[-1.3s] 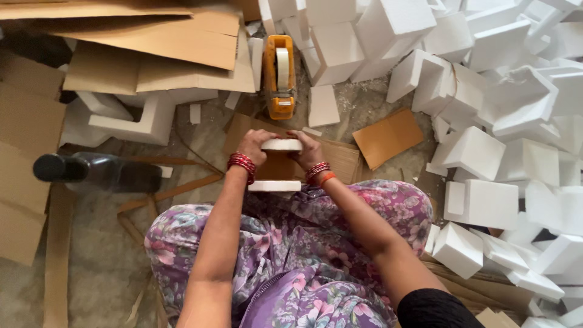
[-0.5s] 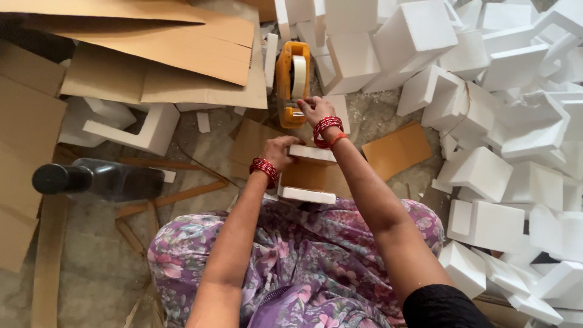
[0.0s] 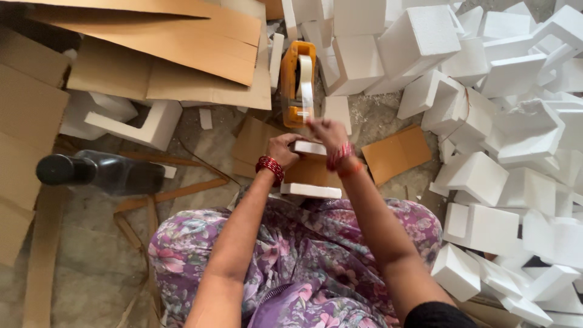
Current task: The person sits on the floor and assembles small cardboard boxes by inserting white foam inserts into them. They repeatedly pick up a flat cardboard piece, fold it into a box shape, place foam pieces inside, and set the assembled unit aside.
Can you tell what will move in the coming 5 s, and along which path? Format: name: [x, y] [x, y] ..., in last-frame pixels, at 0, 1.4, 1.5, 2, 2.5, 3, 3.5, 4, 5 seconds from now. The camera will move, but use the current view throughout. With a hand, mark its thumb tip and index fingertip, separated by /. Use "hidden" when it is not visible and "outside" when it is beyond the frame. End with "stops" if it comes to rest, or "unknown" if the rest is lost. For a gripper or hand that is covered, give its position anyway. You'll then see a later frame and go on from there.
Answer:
white foam U-channel lined with cardboard: [312, 170] [308, 172] [310, 169] [310, 170] [310, 170] [313, 175] [314, 178] [312, 164] [311, 158]
left hand: [302, 154]/[306, 139] [294, 157]/[293, 140] [297, 158]/[294, 143] [297, 157]/[292, 145] [297, 152]/[292, 141] [300, 160]/[300, 145] [295, 157]/[294, 141] [296, 157]/[300, 138] [301, 149]/[299, 130]
right hand: [310, 123]/[309, 127] [306, 159]/[304, 162] [313, 138]/[313, 137] [300, 115]/[300, 121] [291, 135]/[302, 131] [310, 138]/[314, 137] [312, 159]/[312, 144] [337, 156]/[340, 131] [319, 165]/[323, 155]

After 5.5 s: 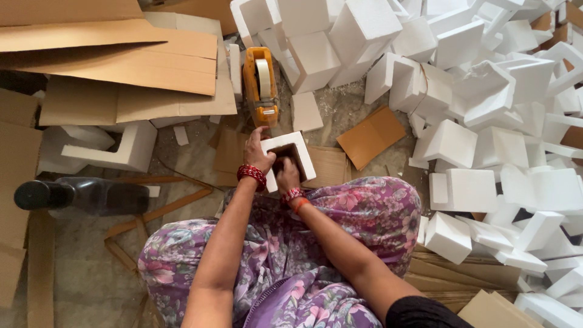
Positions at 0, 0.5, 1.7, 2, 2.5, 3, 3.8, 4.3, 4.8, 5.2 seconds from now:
white foam U-channel lined with cardboard: [287, 157] [288, 155] [284, 180] [277, 197] [286, 203] [291, 205] [447, 129] hidden hidden hidden
left hand: [270, 152]/[265, 129] [270, 151]/[266, 132] [271, 171]/[266, 154] [271, 206]/[272, 195] [282, 219]/[283, 219] [279, 220]/[277, 218] [243, 198]/[241, 194] [263, 212]/[266, 207] [273, 228]/[273, 221] [270, 232]/[265, 228]
right hand: [281, 166]/[279, 158] [266, 162]/[271, 151] [267, 143]/[274, 141] [268, 177]/[275, 163] [271, 192]/[271, 159] [297, 162]/[297, 151] [404, 159]/[405, 143] [391, 175]/[384, 170] [289, 222]/[292, 214] [296, 220]/[307, 217]

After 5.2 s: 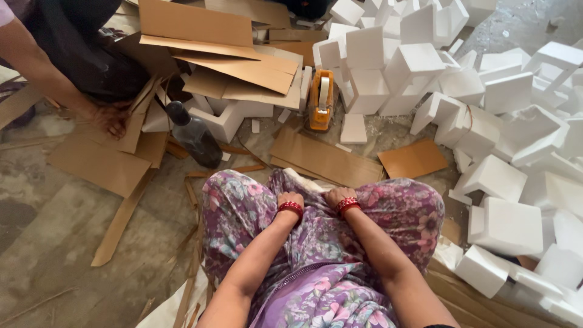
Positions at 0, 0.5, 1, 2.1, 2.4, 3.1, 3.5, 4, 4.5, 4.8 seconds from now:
white foam U-channel: [507, 227] [507, 227] [507, 227] [507, 227] [484, 154] [350, 162] [351, 162] stops
left hand: [299, 199]/[297, 198] [306, 209]/[300, 208] [299, 205]/[298, 203] [282, 167]/[283, 166] [279, 168]/[280, 167] [280, 169]/[280, 167] [275, 161]/[274, 153] [285, 157]/[279, 141] [284, 141]/[276, 133] [289, 148]/[282, 143]
right hand: [323, 192]/[333, 197] [325, 198]/[336, 205] [320, 195]/[324, 198] [517, 186]/[521, 185] [499, 145]/[509, 135] [367, 145]/[381, 126] [352, 150]/[355, 139] [332, 171]/[348, 148] [336, 167]/[349, 153] [331, 155]/[346, 154]

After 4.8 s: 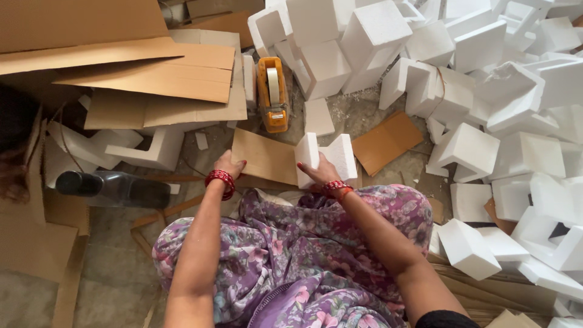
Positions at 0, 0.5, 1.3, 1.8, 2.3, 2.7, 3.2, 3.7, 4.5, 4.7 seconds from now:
white foam U-channel: [326, 160] [301, 157] [297, 161] [289, 166] [292, 170] [290, 167] [289, 168] [282, 162] stops
long brown cardboard strip: [287, 164] [268, 163] [332, 163] [332, 161] [326, 169] [325, 166] [325, 162] [305, 159] [289, 187] [288, 186]
left hand: [246, 162]/[237, 156] [256, 173]/[250, 167] [284, 182]/[268, 144] [275, 170]/[278, 156] [277, 169]/[279, 160] [277, 170]/[278, 160] [275, 170]/[276, 159] [270, 167]/[270, 157] [276, 185]/[283, 150] [277, 187]/[282, 152]
right hand: [300, 165]/[316, 154] [266, 162]/[286, 145] [273, 165]/[279, 154] [268, 185]/[278, 167] [343, 160]/[354, 153] [343, 168]/[355, 166] [340, 155]/[347, 148] [293, 164]/[299, 143] [299, 150]/[278, 137] [296, 151]/[277, 137]

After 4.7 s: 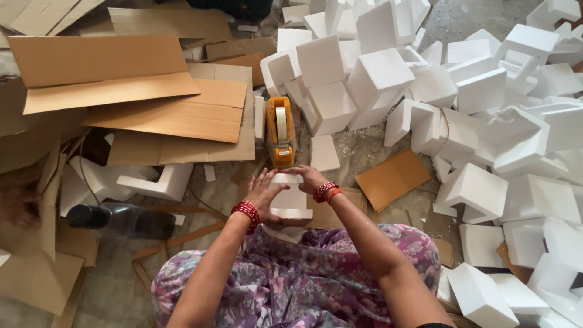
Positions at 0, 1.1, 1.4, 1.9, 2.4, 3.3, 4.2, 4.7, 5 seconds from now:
white foam U-channel: [291, 196] [287, 201] [287, 201] [289, 198] [289, 199] [285, 196] [291, 200] [281, 204] [275, 206]
orange-brown cardboard rectangle: [393, 179] [393, 179] [391, 176] [393, 173] [401, 178] [328, 203] [332, 166] [297, 173] [298, 173]
left hand: [280, 223]/[287, 187] [279, 232]/[283, 198] [279, 232]/[285, 198] [283, 230]/[289, 194] [282, 230]/[288, 196] [283, 227]/[288, 196] [285, 229]/[287, 194] [285, 226]/[287, 186] [283, 223]/[287, 187]
right hand: [302, 186]/[283, 171] [374, 180]/[366, 171] [377, 185]/[366, 170] [371, 199]/[354, 172] [368, 202]/[363, 157] [325, 213]/[324, 174] [346, 179]/[342, 168] [308, 184]/[308, 178] [306, 184]/[306, 177]

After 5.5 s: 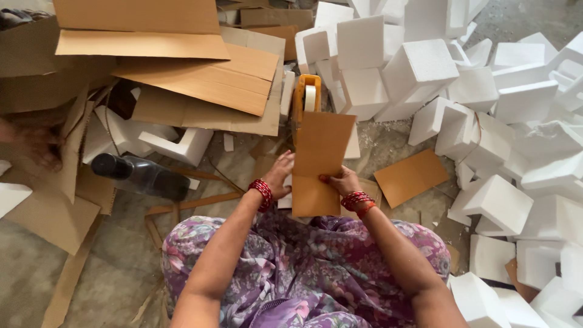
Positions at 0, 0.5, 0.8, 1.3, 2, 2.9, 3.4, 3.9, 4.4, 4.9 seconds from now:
white foam U-channel: [287, 193] [286, 196] [290, 196] [297, 196] [307, 197] [309, 188] stops
orange-brown cardboard rectangle: [321, 165] [311, 171] [309, 175] [308, 175] [306, 181] [310, 191] [308, 188] [304, 194] [306, 186] [304, 187]
left hand: [295, 187]/[305, 160] [296, 174]/[294, 157] [291, 173]/[292, 156] [288, 173]/[291, 154] [290, 170]/[292, 162] [307, 174]/[304, 157] [307, 172]/[299, 159] [304, 173]/[303, 164] [308, 165]/[304, 153] [56, 117]/[8, 74]
right hand: [322, 176]/[322, 169] [324, 171]/[321, 170] [319, 183]/[316, 182] [314, 177]/[314, 177] [312, 182]/[316, 183] [310, 186]/[323, 186] [320, 188]/[334, 157] [312, 182]/[319, 153] [309, 173]/[310, 158] [314, 174]/[315, 158]

